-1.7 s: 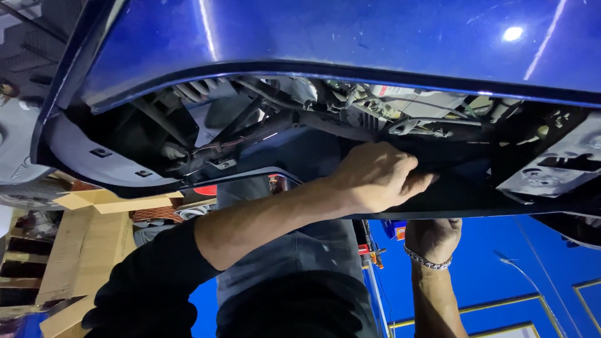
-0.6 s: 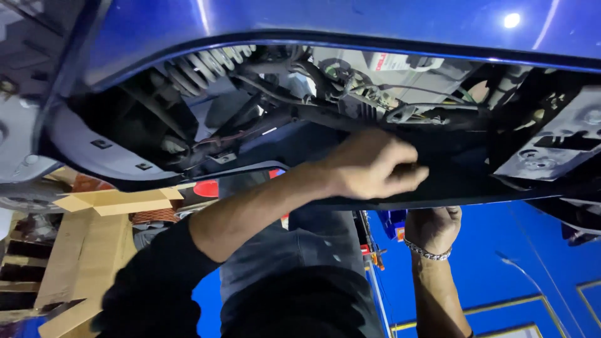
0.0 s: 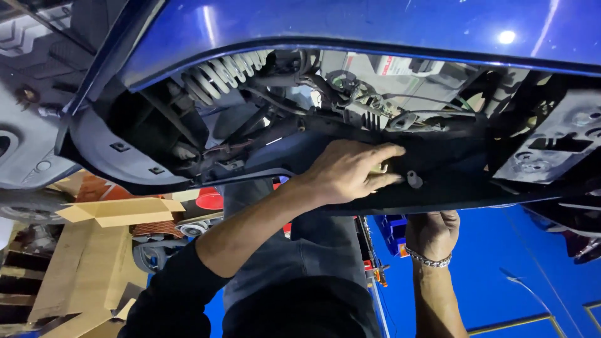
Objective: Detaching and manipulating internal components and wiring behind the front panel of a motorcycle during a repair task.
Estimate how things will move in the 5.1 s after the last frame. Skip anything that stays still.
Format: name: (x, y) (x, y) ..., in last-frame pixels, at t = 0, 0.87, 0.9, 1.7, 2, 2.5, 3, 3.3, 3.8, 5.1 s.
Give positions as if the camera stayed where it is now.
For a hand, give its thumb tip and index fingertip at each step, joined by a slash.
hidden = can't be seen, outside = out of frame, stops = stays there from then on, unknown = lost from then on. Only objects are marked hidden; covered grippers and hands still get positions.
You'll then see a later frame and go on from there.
silver lock cylinder: (414, 179) (414, 176) (414, 175) outside outside outside outside outside outside outside
brass metal lock bracket: (380, 168) (353, 163) (348, 164) outside outside outside outside outside outside outside
left hand: (394, 178)/(401, 157) (389, 164)/(371, 169) (386, 166)/(368, 174) outside outside outside outside outside outside outside
right hand: (427, 196)/(425, 197) (409, 187)/(410, 193) (407, 188)/(407, 193) outside outside outside outside outside outside outside

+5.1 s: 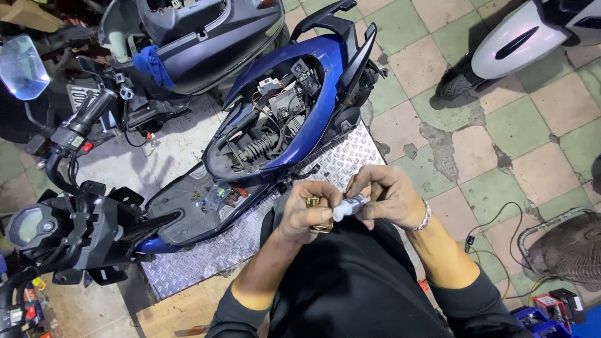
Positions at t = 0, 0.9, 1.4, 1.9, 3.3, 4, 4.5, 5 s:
silver lock cylinder: (349, 207) (374, 192) (370, 185) (373, 158) hidden hidden hidden (323, 141)
brass metal lock bracket: (318, 214) (339, 183) (337, 172) (353, 185) (288, 138) hidden hidden (302, 145)
left hand: (337, 213)/(341, 205) (370, 190)/(364, 189) (363, 186)/(363, 179) (368, 184)/(365, 176) (301, 133)/(296, 137) (310, 133)/(308, 136) (308, 140)/(308, 141) (304, 145)/(311, 138)
right hand: (364, 216)/(353, 194) (373, 200)/(366, 180) (371, 192)/(368, 177) (369, 157)/(372, 154) (333, 130)/(332, 134) (330, 134)/(330, 133) (334, 148)/(331, 148) (326, 140)/(328, 139)

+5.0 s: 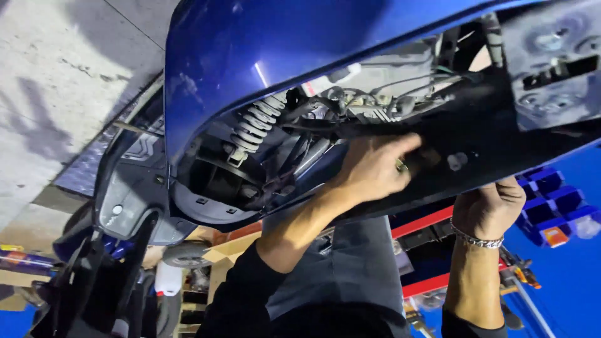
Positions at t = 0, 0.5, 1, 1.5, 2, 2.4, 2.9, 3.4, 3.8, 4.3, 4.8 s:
brass metal lock bracket: (401, 166) hidden hidden hidden hidden hidden hidden hidden hidden (369, 173) (372, 180)
left hand: (410, 171)/(418, 143) (427, 175)/(424, 168) (431, 162)/(432, 158) (448, 153)/(426, 163) (427, 163)/(426, 164) (430, 167)/(437, 160) (441, 166)/(422, 170) (441, 147)/(417, 171) (442, 154)/(406, 168) (380, 134)/(394, 151) (363, 160)/(381, 163)
right hand: (471, 170)/(478, 169) (487, 182)/(483, 175) (488, 188)/(480, 176) (467, 167)/(473, 151) (465, 163)/(461, 144) (472, 164)/(465, 141) (494, 192)/(487, 160) (493, 192)/(474, 162) (490, 204)/(469, 175) (440, 187)/(470, 165) (439, 190)/(471, 172)

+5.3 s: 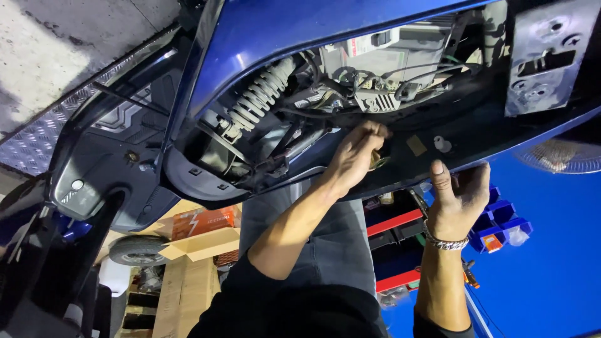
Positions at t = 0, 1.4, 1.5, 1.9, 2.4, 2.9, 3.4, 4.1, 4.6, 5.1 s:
brass metal lock bracket: (377, 159) (420, 136) (420, 136) (437, 134) (433, 131) (432, 134) (433, 139) (438, 138) (443, 140) (447, 144)
left hand: (379, 136)/(386, 137) (434, 111)/(425, 115) (437, 118)/(427, 116) (432, 141)/(437, 126) (440, 136)/(436, 125) (430, 145)/(431, 133) (429, 153)/(433, 144) (431, 154)/(437, 147) (422, 161)/(442, 123) (423, 141)/(446, 137)
right hand: (435, 164)/(456, 159) (426, 158)/(471, 136) (425, 159)/(472, 137) (422, 161)/(473, 135) (420, 167)/(453, 140) (418, 167)/(447, 144) (414, 163)/(456, 141) (436, 151)/(499, 131) (448, 140)/(509, 140) (436, 137)/(499, 124)

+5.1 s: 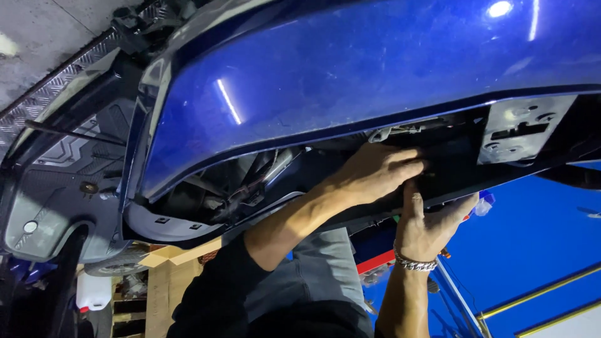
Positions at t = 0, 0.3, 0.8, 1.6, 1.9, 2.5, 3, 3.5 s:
brass metal lock bracket: (423, 175) hidden hidden (410, 179) (408, 179) (414, 176) stops
left hand: (400, 171)/(422, 168) (408, 174)/(426, 165) (406, 174)/(424, 176) (385, 189)/(397, 182) (381, 186)/(397, 183) (410, 190)/(414, 161) (413, 186)/(414, 155) (419, 188)/(421, 162)
right hand: (413, 177)/(472, 166) (414, 179)/(475, 169) (413, 187)/(473, 166) (414, 207)/(462, 169) (403, 205)/(454, 166) stops

